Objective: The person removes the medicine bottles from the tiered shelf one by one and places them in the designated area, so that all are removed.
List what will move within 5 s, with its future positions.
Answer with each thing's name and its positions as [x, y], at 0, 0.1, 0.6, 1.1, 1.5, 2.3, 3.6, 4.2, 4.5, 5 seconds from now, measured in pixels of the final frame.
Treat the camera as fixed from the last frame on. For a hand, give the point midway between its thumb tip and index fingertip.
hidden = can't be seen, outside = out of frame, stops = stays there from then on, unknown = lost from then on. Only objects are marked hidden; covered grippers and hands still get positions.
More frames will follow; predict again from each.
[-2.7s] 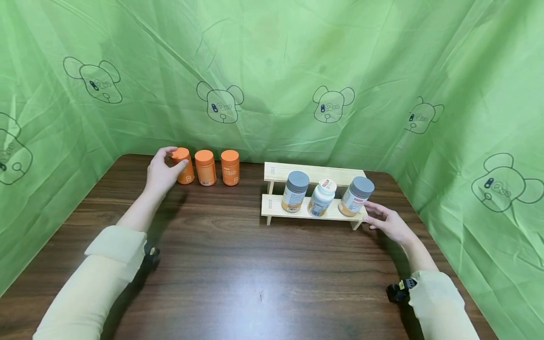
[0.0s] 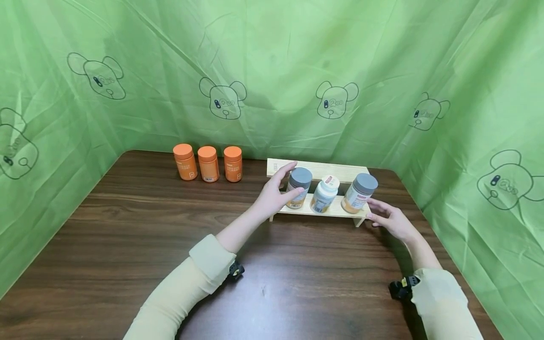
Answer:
small grey-capped medicine bottle: [298, 188] [298, 188] [298, 188] [296, 189] [289, 190] [265, 186] [234, 186] stops
left hand: [299, 175] [300, 175] [302, 178] [301, 179] [294, 179] [267, 174] [233, 174] [232, 175] [231, 174] [237, 167]

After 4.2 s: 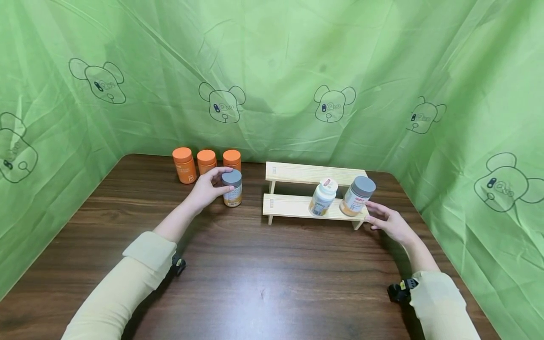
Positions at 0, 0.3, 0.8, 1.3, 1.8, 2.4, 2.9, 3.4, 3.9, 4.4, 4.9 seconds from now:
left hand: [231, 178] [230, 176] [236, 170] [251, 168] [271, 169] [294, 171] [311, 178] [324, 185] [330, 188] stops

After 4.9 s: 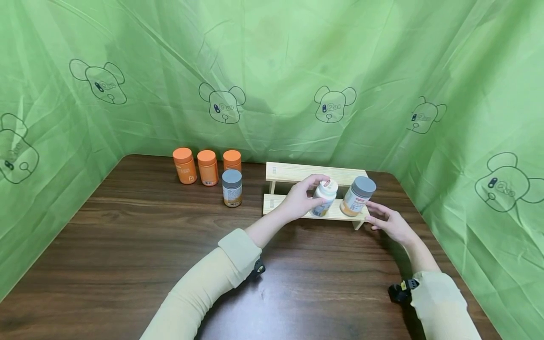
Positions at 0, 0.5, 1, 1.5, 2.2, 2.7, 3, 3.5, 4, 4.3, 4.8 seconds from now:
white medicine bottle: [324, 197] [323, 196] [316, 193] [304, 187] [280, 176] [259, 171] [246, 168] [226, 165] [209, 170] [205, 173] [202, 178]
left hand: [328, 190] [328, 188] [320, 182] [307, 176] [280, 164] [257, 158] [244, 156] [222, 154] [205, 159] [199, 163] [196, 170]

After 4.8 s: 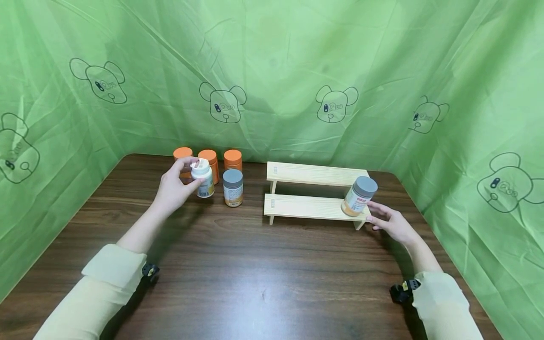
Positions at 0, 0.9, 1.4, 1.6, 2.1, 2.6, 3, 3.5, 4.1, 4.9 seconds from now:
left hand: [197, 170] [198, 178] [199, 172] [202, 168] [217, 161] [234, 153] [253, 147] [287, 148] [324, 157] [357, 173]

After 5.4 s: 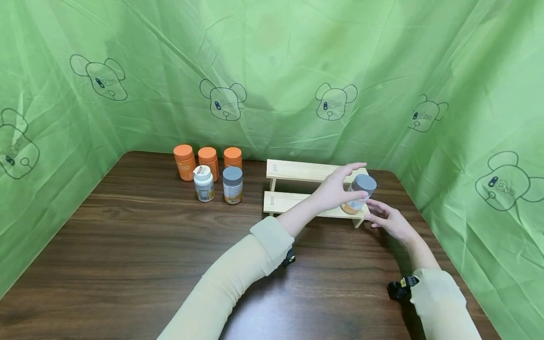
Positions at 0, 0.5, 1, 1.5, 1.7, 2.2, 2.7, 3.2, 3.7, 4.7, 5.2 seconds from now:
large grey-capped medicine bottle: [359, 194] [359, 194] [359, 195] [358, 195] [356, 195] [349, 189] [343, 186] [337, 183] [324, 179] [277, 168] [248, 159]
left hand: [368, 178] [368, 182] [367, 186] [365, 187] [364, 187] [356, 180] [351, 174] [344, 171] [330, 165] [277, 154] [243, 146]

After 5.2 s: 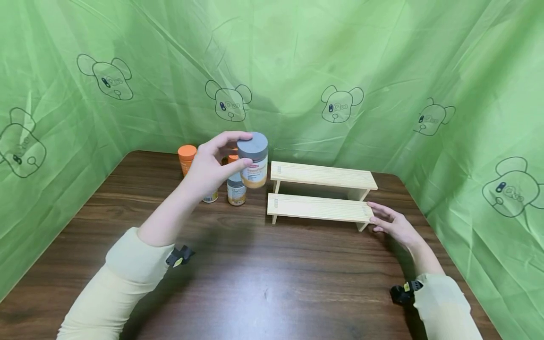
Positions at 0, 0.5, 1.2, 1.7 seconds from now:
large grey-capped medicine bottle: [253, 161] [224, 160] [192, 163] [178, 166]
left hand: [249, 148] [216, 148] [183, 153] [167, 158]

